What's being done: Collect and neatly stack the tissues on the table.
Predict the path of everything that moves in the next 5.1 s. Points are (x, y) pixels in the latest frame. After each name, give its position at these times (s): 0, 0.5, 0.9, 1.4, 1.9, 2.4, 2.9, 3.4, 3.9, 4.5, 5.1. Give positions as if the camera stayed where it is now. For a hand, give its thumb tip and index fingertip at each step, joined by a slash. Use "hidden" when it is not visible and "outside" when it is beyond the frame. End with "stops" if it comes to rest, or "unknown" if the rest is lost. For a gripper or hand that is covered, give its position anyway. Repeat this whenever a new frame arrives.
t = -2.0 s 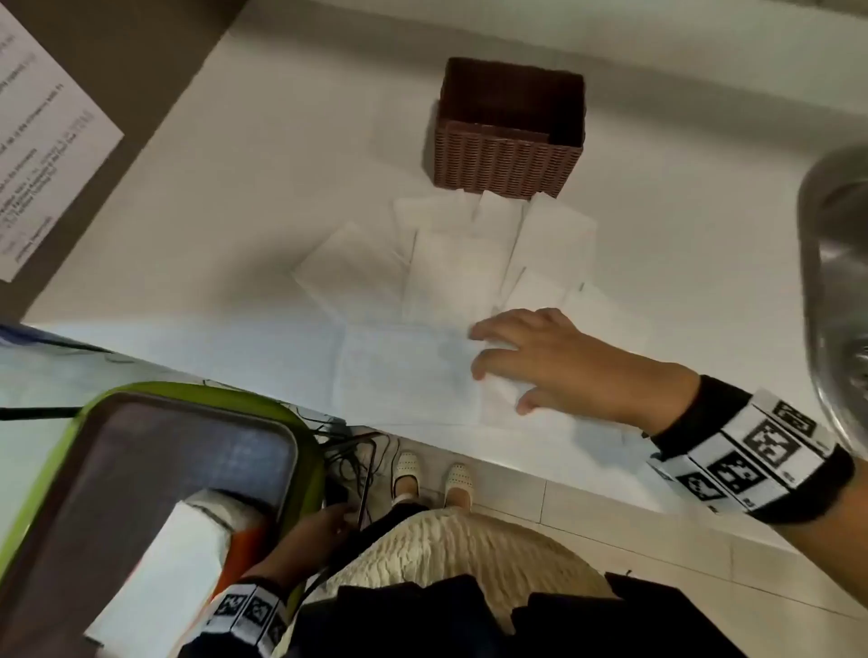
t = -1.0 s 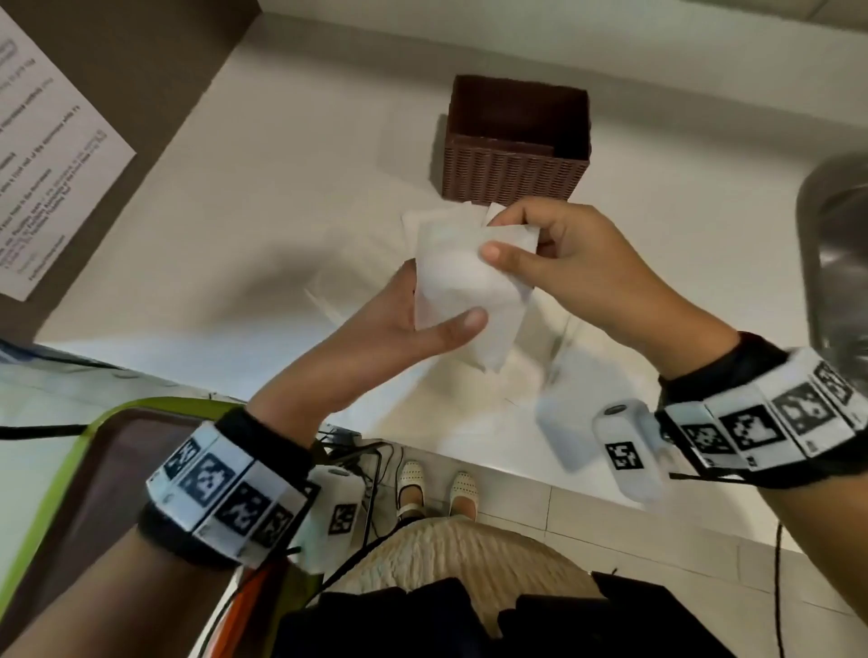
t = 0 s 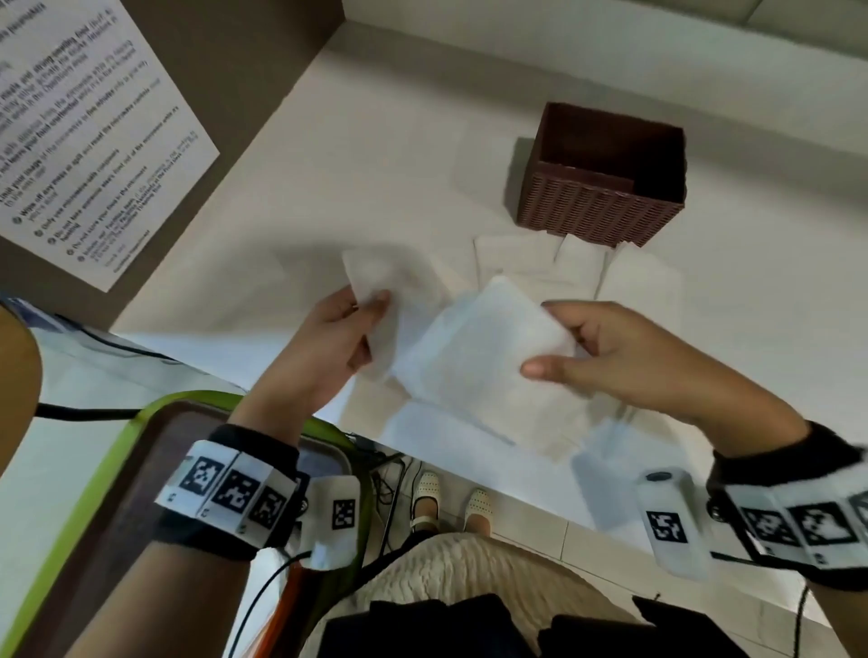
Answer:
stack of white tissues: (396, 301) (441, 344) (448, 312) (477, 328) (491, 332) (525, 336) (522, 352) (456, 345) (447, 345) (454, 344) (498, 327)
white folded tissue: (495, 364) (522, 311) (583, 278) (507, 328) hidden hidden hidden hidden hidden hidden hidden
white folded tissue: (658, 434) (658, 434) (658, 434) (658, 434) (658, 434) (658, 434) (658, 434) (696, 425) (769, 427) (635, 395) (674, 370)
white folded tissue: (674, 375) (674, 375) (674, 375) (674, 375) (674, 375) (674, 375) (674, 375) (674, 375) (674, 375) (592, 389) hidden
left hand: (383, 298)/(407, 291) (448, 311)/(476, 299) (436, 280)/(450, 298) (414, 249)/(476, 269) (461, 280)/(491, 283) (462, 299)/(459, 289) (505, 314)/(502, 295) (439, 299)/(449, 293) (429, 303)/(439, 305) (436, 308)/(453, 310) (482, 291)/(495, 292)
right hand: (523, 372)/(506, 346) (547, 292)/(526, 260) (600, 260)/(583, 219) (515, 312)/(509, 288) (509, 312)/(538, 286) (540, 313)/(532, 289) (532, 324)/(520, 306) (643, 387)/(695, 334) (754, 397)/(743, 390) (619, 366)/(644, 323) (674, 344)/(642, 335)

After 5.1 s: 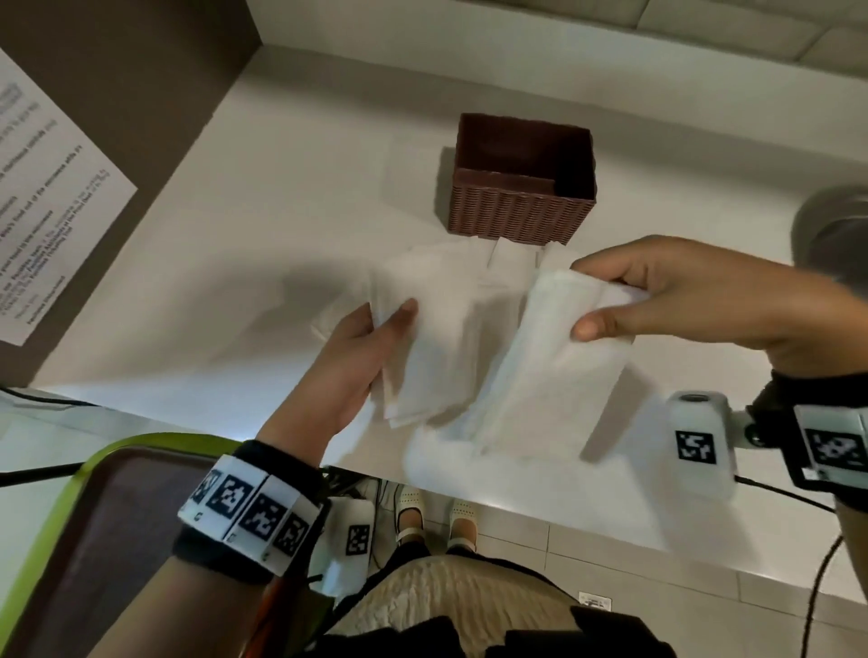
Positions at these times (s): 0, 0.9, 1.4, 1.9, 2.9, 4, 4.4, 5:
stack of white tissues: (431, 336) (346, 338) (356, 327) (359, 330) (448, 346) (370, 351) (341, 359) (308, 360)
white folded tissue: (495, 326) (495, 326) (474, 349) (471, 334) (465, 315) hidden hidden hidden
white folded tissue: (559, 258) (559, 258) (559, 258) (559, 258) (559, 258) (532, 298) (513, 309) (529, 283)
white folded tissue: (515, 262) (515, 262) (515, 262) (515, 262) (515, 262) (515, 262) (481, 305) hidden
left hand: (411, 303)/(425, 303) (326, 297)/(347, 300) (331, 293)/(350, 293) (334, 300)/(356, 296) (437, 285)/(462, 293) (347, 308)/(364, 318) (314, 319)/(332, 330) (274, 320)/(293, 333)
right hand: (576, 337)/(552, 331) (533, 247)/(532, 255) (450, 341)/(453, 264) (455, 320)/(470, 298) (436, 288)/(449, 264) (526, 259)/(525, 256) (503, 287)/(533, 247) (519, 245)/(510, 241)

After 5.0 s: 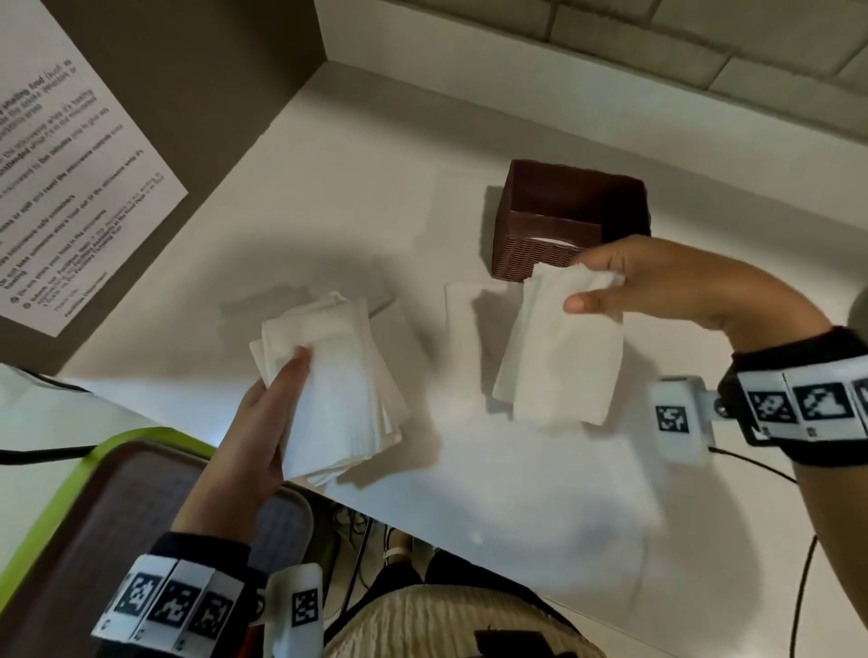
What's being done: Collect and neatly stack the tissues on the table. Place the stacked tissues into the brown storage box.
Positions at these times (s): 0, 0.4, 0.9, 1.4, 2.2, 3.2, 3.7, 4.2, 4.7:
stack of white tissues: (330, 389) (277, 404) (252, 424) (251, 434) (294, 388) (338, 368) (473, 345) (515, 358) (558, 307)
white folded tissue: (567, 347) (463, 354) (407, 367) (400, 365) (561, 408) (487, 364) hidden hidden hidden
white folded tissue: (399, 339) (399, 339) (399, 339) (370, 399) hidden hidden hidden hidden hidden
white folded tissue: (477, 332) (477, 332) (477, 332) (477, 332) (477, 332) (448, 365) hidden hidden hidden
left hand: (302, 348)/(317, 357) (240, 369)/(264, 367) (207, 394)/(244, 398) (203, 403)/(238, 405) (259, 349)/(287, 357) (311, 332)/(330, 339) (459, 314)/(476, 298) (507, 308)/(513, 303) (552, 349)/(557, 304)
right hand: (563, 308)/(554, 304) (436, 314)/(422, 316) (377, 334)/(359, 340) (361, 332)/(355, 323) (553, 382)/(541, 373) (466, 349)/(444, 301) (470, 284)/(462, 283) (539, 258)/(597, 181) (571, 342)/(574, 292)

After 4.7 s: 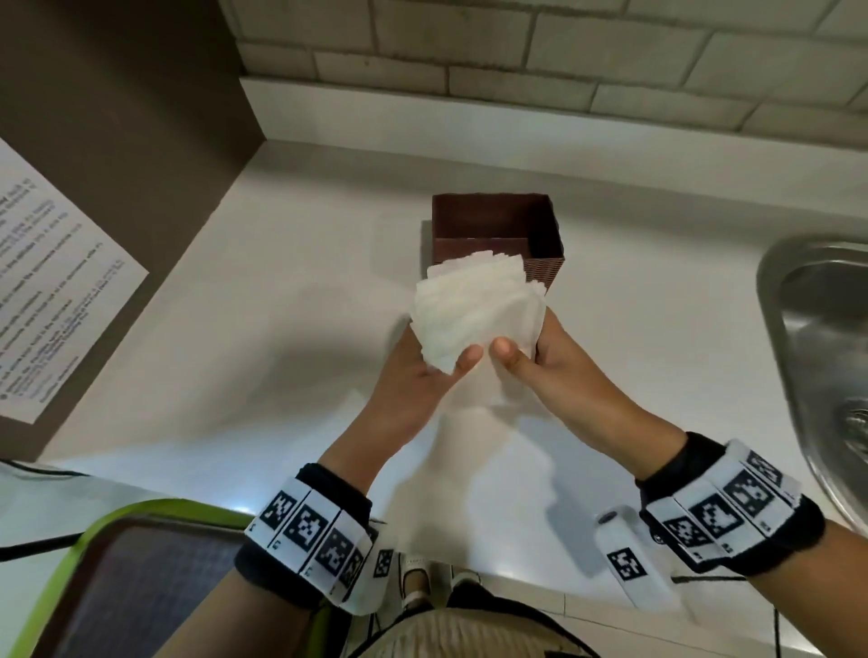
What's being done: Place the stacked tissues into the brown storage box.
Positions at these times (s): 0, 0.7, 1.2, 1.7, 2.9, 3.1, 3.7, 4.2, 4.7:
stack of white tissues: (477, 312) (469, 357) (438, 286) (474, 331) (471, 288) (453, 302) (492, 349) (468, 365) (446, 328)
left hand: (478, 348)/(476, 309) (454, 304)/(452, 311) (433, 262)/(425, 244) (406, 274)/(371, 262) (431, 276)/(436, 274) (440, 288)/(425, 280) (425, 316)/(435, 303) (456, 297)/(465, 309) (453, 292)/(455, 289)
right hand: (492, 339)/(491, 297) (485, 319)/(476, 312) (498, 279)/(479, 271) (516, 308)/(507, 291) (510, 311)/(508, 291) (466, 352)/(496, 319) (495, 315)/(487, 297) (469, 292)/(469, 293) (482, 287)/(464, 301)

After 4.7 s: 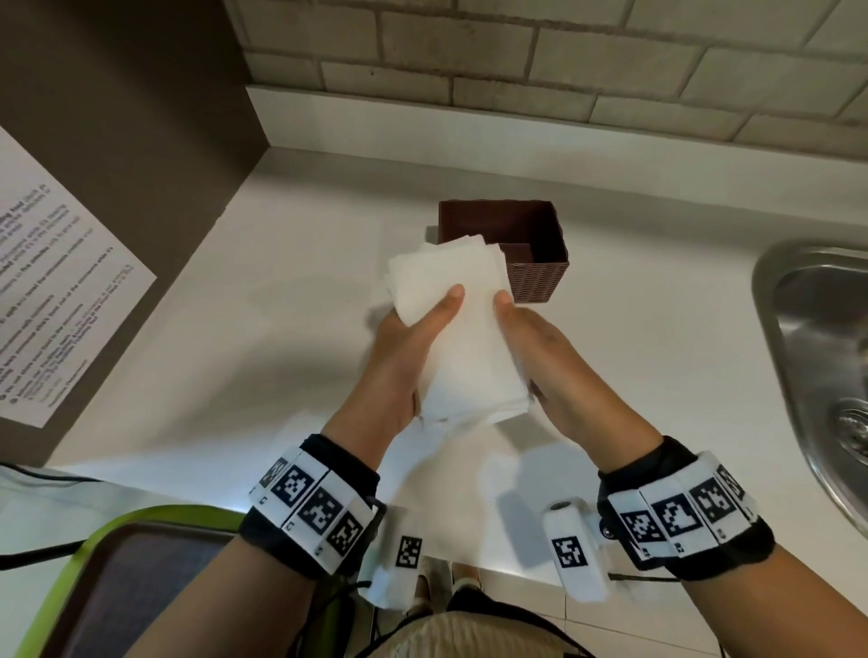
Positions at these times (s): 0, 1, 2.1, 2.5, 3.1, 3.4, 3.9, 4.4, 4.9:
stack of white tissues: (458, 330) (470, 359) (432, 310) (437, 322) (483, 341) (494, 352) (474, 311) (488, 339) (465, 318)
left hand: (467, 294)/(467, 292) (468, 308)/(475, 311) (407, 267)/(416, 272) (404, 275)/(419, 277) (480, 286)/(482, 290) (481, 280)/(480, 280) (442, 256)/(451, 265) (477, 267)/(489, 278) (435, 247)/(439, 267)
right hand: (495, 289)/(475, 304) (497, 313)/(503, 326) (495, 348)/(509, 342) (486, 339)/(498, 348) (495, 295)/(495, 301) (493, 306)/(492, 287) (510, 289)/(499, 299) (494, 275)/(487, 274) (466, 341)/(463, 317)

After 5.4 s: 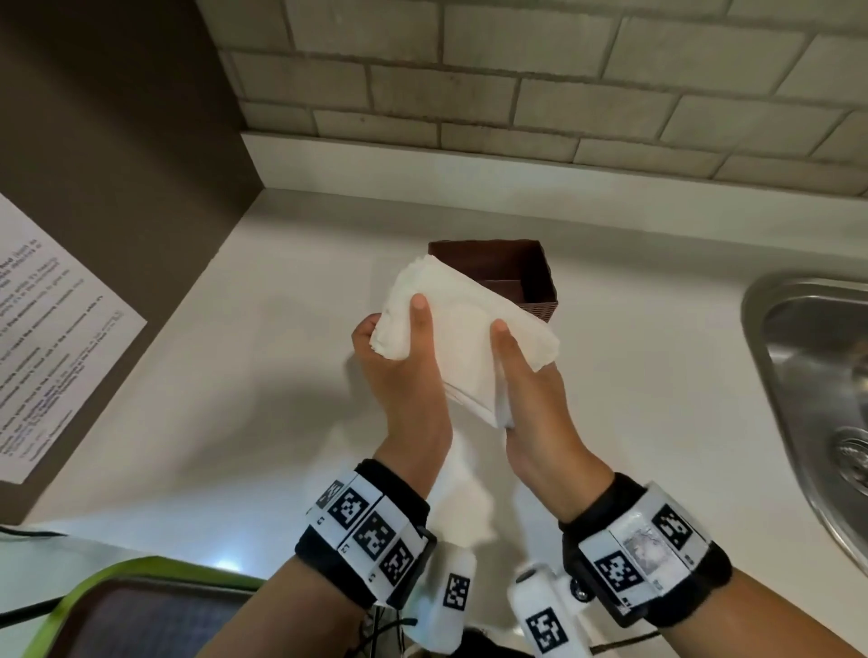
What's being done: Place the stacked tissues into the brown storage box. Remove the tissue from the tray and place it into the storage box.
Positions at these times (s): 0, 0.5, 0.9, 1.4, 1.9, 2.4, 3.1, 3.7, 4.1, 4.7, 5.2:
stack of white tissues: (461, 336) (482, 334) (495, 253) (489, 273) (483, 292) (487, 293) (483, 290) hidden hidden hidden hidden
left hand: (422, 294)/(397, 310) (434, 298)/(406, 291) (430, 235)/(454, 237) (463, 281)/(476, 255) (460, 290)/(465, 286) (465, 295)/(461, 300) (369, 324)/(376, 299) outside outside outside outside
right hand: (498, 324)/(493, 307) (543, 296)/(506, 299) (549, 240)/(563, 214) (511, 292)/(498, 256) (521, 288)/(510, 282) (530, 305)/(518, 300) (519, 283)/(501, 257) outside outside outside outside

